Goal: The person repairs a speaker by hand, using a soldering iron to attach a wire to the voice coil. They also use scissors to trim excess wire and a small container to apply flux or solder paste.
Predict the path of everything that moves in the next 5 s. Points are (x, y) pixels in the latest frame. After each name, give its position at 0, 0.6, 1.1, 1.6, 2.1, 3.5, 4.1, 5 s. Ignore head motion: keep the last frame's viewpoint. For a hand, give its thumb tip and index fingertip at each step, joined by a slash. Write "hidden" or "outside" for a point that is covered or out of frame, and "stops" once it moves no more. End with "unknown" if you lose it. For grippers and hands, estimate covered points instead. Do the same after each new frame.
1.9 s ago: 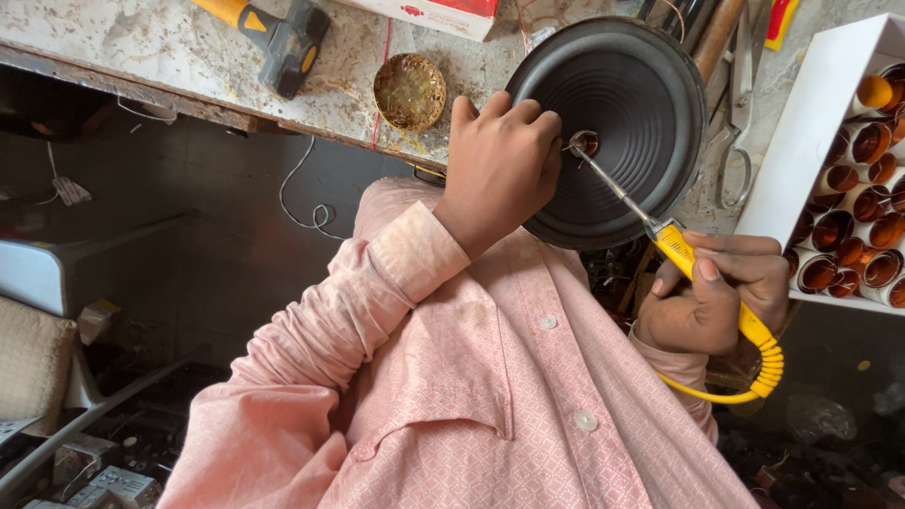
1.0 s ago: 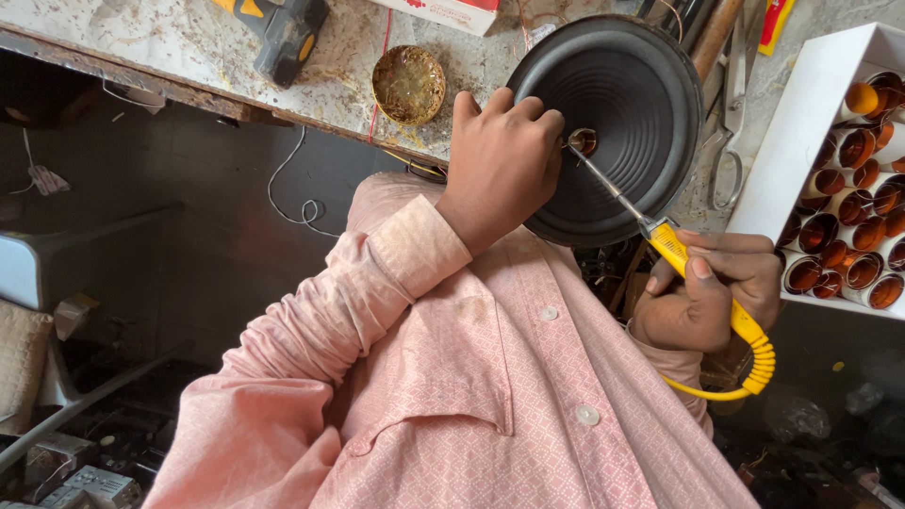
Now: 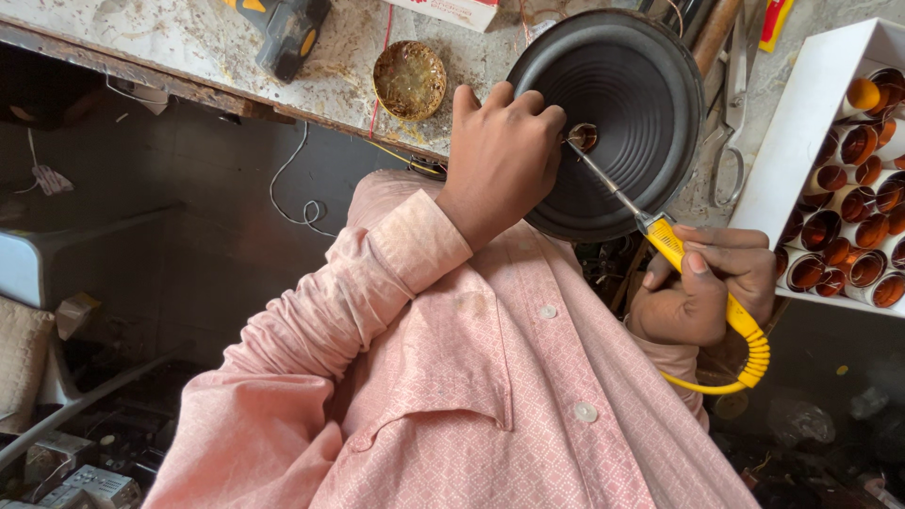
yellow soldering iron: (666, 242) (667, 241) (667, 247) (670, 241) (725, 235) (667, 250) (663, 247) (654, 251)
round yellow flux tin: (410, 81) (410, 81) (410, 81) (410, 81) (527, 105) (432, 78) stops
left hand: (552, 137)/(550, 136) (365, 42)/(332, 22) (363, 84)/(330, 52) (426, 119)/(378, 29) (527, 165)/(484, 55) (444, 118)/(402, 49) (438, 103)/(431, 69) (435, 104)/(429, 80)
right hand: (699, 245)/(697, 249) (697, 247)/(701, 249) (707, 247)/(704, 257) (707, 247)/(707, 252) (778, 240)/(757, 246) (698, 260)/(702, 263) (699, 256)/(697, 263) (689, 259)/(688, 268)

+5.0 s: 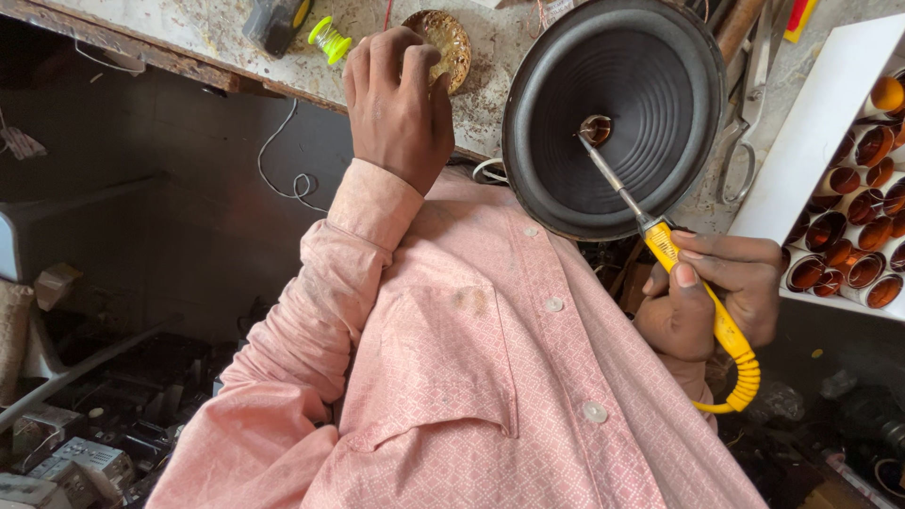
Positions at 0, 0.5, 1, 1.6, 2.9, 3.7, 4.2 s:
left hand: (439, 80)/(434, 54) (435, 78)/(430, 51) (431, 75)/(421, 49) (428, 75)/(417, 47) (431, 87)/(421, 65) (429, 82)/(418, 59) (422, 82)/(413, 61)
right hand: (697, 254)/(694, 263) (688, 259)/(686, 265) (689, 265)/(685, 268) (684, 260)/(685, 262) (682, 276)/(687, 276) (688, 265)/(687, 261) (690, 254)/(685, 258)

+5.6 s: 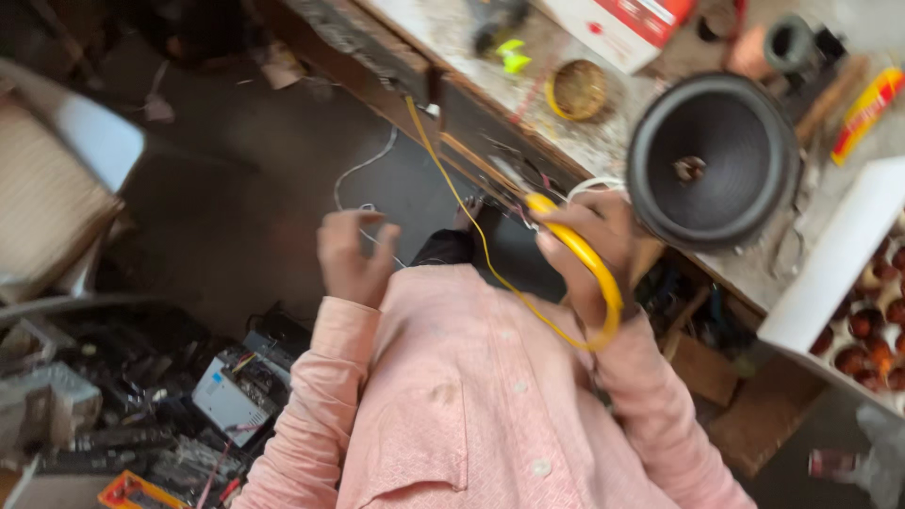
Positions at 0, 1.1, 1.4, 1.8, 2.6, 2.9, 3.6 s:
yellow soldering iron: (549, 212) (341, 68) stops
left hand: (399, 228)/(385, 216) (393, 135)/(379, 106) (395, 141)/(379, 115) (442, 134)/(440, 132) (601, 170)/(603, 160) (611, 173)/(616, 162) (654, 190)/(661, 172)
right hand: (546, 229)/(547, 210) (372, 219)/(375, 221) (383, 249)/(384, 248) (455, 213)/(454, 202) (753, 262)/(758, 262) (733, 232)/(745, 228) (763, 225)/(762, 217)

